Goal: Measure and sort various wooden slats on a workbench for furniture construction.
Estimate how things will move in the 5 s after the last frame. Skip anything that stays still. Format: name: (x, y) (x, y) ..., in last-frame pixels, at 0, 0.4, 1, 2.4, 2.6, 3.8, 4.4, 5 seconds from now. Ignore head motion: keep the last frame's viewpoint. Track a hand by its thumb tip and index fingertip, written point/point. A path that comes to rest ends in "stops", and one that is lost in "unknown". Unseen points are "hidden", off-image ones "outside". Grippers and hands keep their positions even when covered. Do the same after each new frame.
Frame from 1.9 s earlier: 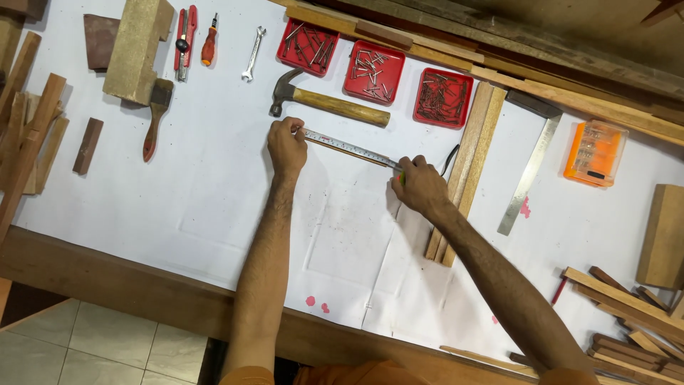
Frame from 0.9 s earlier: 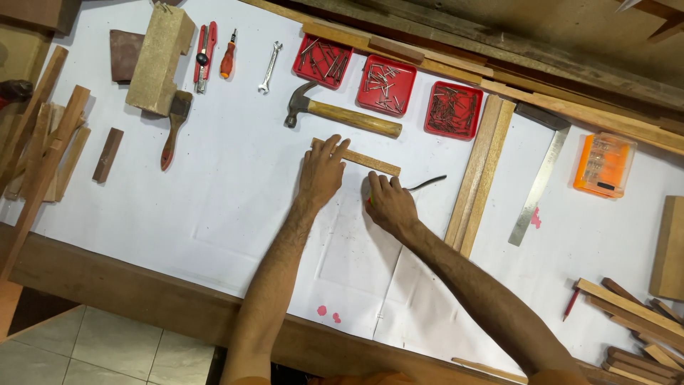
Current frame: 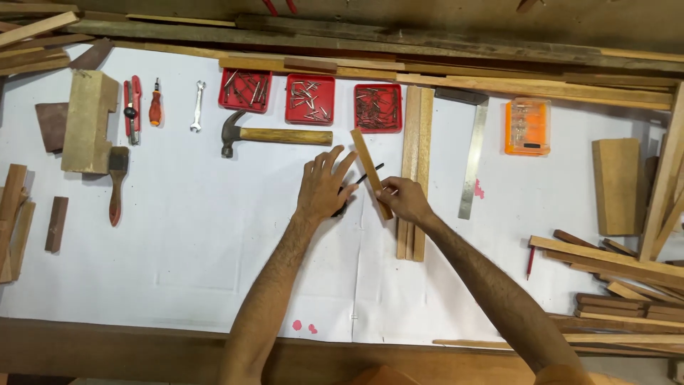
black and green tape measure: (341, 202) (316, 201) (286, 203) (292, 199) (292, 199) (290, 207) (263, 201) (243, 219)
short golden-brown wooden slat: (372, 174) (378, 180) (358, 178) stops
left hand: (355, 185)/(359, 157) (328, 211)/(317, 188) (340, 192)/(325, 168) (361, 202)/(357, 174) (360, 201)/(354, 173) (303, 219)/(281, 185) (275, 210)/(254, 185) (338, 205)/(332, 172)
right hand: (376, 194)/(378, 192) (380, 192)/(383, 196) (362, 179)/(375, 171) (359, 169)/(361, 146) (358, 168)/(361, 145) (290, 210)/(292, 190) (269, 201)/(270, 186) (363, 198)/(354, 169)

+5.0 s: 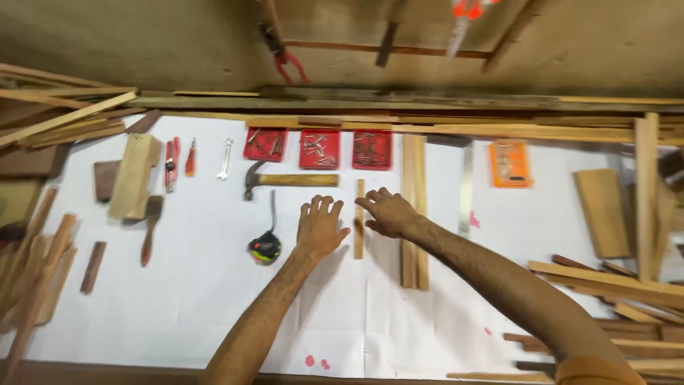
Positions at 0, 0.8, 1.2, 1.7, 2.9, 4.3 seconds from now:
short light wooden slat: hidden (644, 211) (644, 211) (655, 212) (662, 223) (650, 241)
long pale wooden slat: (643, 200) (643, 200) (643, 200) (630, 206) (603, 211) (603, 211)
long yellowish wooden slat: (653, 192) (653, 192) (653, 192) (644, 186) (614, 191) (614, 191)
short pale wooden slat: hidden hidden hidden (659, 198) outside (664, 222)
left hand: (348, 233)/(341, 204) (542, 236)/(553, 215) (617, 242)/(632, 228) (649, 250)/(640, 236) (653, 238)/(664, 214) (661, 245)/(647, 242)
right hand: (370, 226)/(360, 201) (581, 240)/(568, 218) (645, 245)/(644, 233) (665, 245)/(678, 233) (671, 258)/(682, 239) (674, 241)/(671, 235)

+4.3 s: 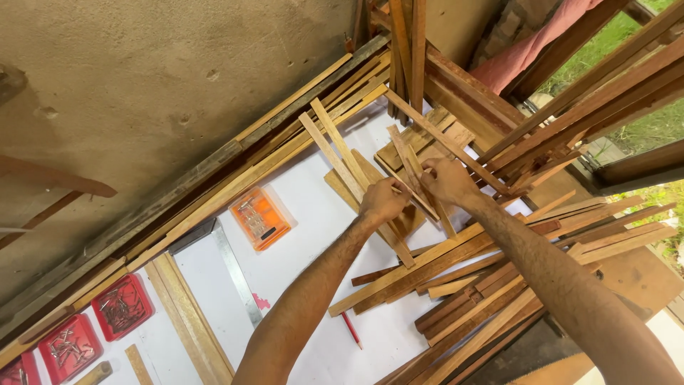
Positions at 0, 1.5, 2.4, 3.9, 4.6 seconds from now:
short light wooden slat: (410, 188) (351, 177) (187, 338) outside outside
short pale wooden slat: (408, 163) (416, 175) (416, 175) hidden hidden
left hand: (409, 194)/(404, 194) (358, 185)/(352, 188) (181, 358)/(187, 352) outside outside
right hand: (422, 178)/(422, 169) (372, 200)/(377, 193) (184, 380)/(188, 369) outside outside

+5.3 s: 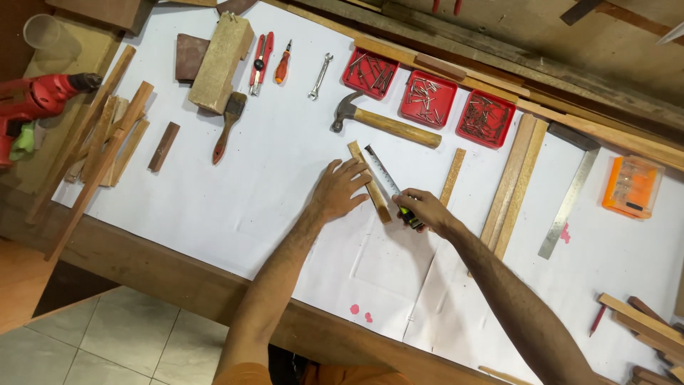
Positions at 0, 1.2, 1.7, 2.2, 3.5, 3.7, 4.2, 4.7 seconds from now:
black and green tape measure: (409, 215) (400, 182) (399, 187) (398, 190) (387, 190) (386, 187) (391, 193) (386, 229)
short light wooden slat: (370, 182) (349, 172) (348, 173) (348, 174) (343, 177) (342, 178) (330, 194) (359, 192)
left hand: (367, 196)/(368, 177) (354, 182)/(340, 175) (355, 183)/(340, 174) (355, 183)/(340, 174) (351, 187)/(338, 169) (353, 189)/(340, 171) (329, 199)/(328, 187) (358, 193)/(362, 185)
right hand: (395, 198)/(397, 207) (387, 184)/(397, 185) (389, 192)/(400, 189) (387, 198)/(397, 190) (377, 191)/(389, 191) (375, 189)/(387, 185) (379, 189)/(396, 184) (357, 201)/(368, 208)

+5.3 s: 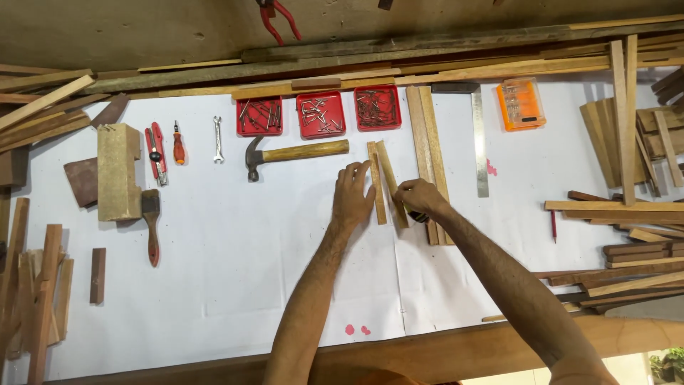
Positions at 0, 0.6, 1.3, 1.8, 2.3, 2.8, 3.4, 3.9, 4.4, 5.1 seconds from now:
black and green tape measure: (418, 214) (404, 205) (408, 205) (413, 196) (416, 200) (398, 202) (327, 217) (269, 229) (257, 229) (257, 229)
short golden-brown wooden slat: (376, 183) (375, 181) (378, 183) (379, 181) (381, 186) (376, 203) stops
short light wooden slat: (392, 185) (386, 179) (388, 180) (389, 179) (390, 185) (385, 204) stops
left hand: (375, 187)/(372, 162) (378, 188)/(371, 167) (381, 190)/(374, 169) (381, 190)/(375, 169) (387, 193)/(374, 173) (363, 195)/(356, 188) (247, 240)/(245, 235) (260, 233)/(255, 229) (381, 209)/(379, 194) (578, 195)/(579, 185)
right hand: (396, 196)/(396, 196) (387, 185)/(397, 191) (390, 189)/(402, 197) (387, 198)/(400, 190) (389, 198)/(405, 193) (377, 208)/(388, 174) (275, 233)/(253, 221) (272, 238)/(252, 212) (402, 201)/(386, 166) (595, 191)/(587, 172)

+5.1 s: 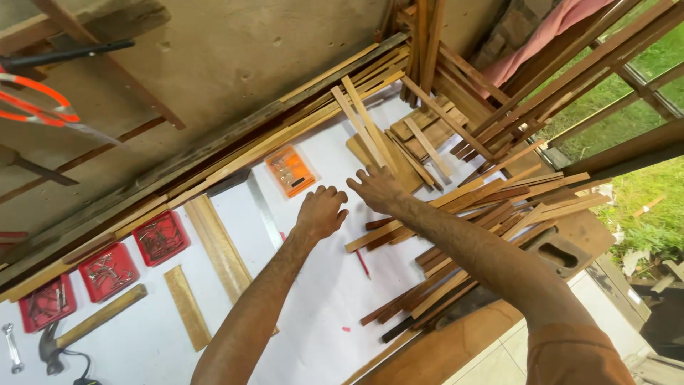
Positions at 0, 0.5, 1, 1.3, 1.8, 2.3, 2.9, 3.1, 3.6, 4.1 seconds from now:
black and green tape measure: (88, 382) (88, 382) (88, 382) (88, 382) (88, 382) (88, 382) (88, 382) (88, 382) (88, 382) outside
short darker wooden slat: (411, 159) (411, 159) (408, 152) (411, 146) (414, 154) (402, 149) (333, 169) (298, 202) (200, 295) (127, 359)
left hand: (345, 212)/(343, 202) (401, 192)/(400, 181) (411, 183)/(406, 177) (416, 174)/(420, 158) (400, 159)/(409, 143) (387, 152)/(383, 151) (320, 174)/(317, 172) (284, 205)/(280, 204) (194, 301)/(187, 296) (115, 379)/(66, 378)
right hand: (369, 195)/(353, 183) (422, 177)/(418, 160) (432, 175)/(433, 170) (438, 170)/(433, 168) (434, 163)/(427, 162) (420, 150)/(417, 147) (355, 164)/(358, 162) (320, 192)/(321, 191) (232, 289)/(238, 279) (169, 355)/(175, 342)

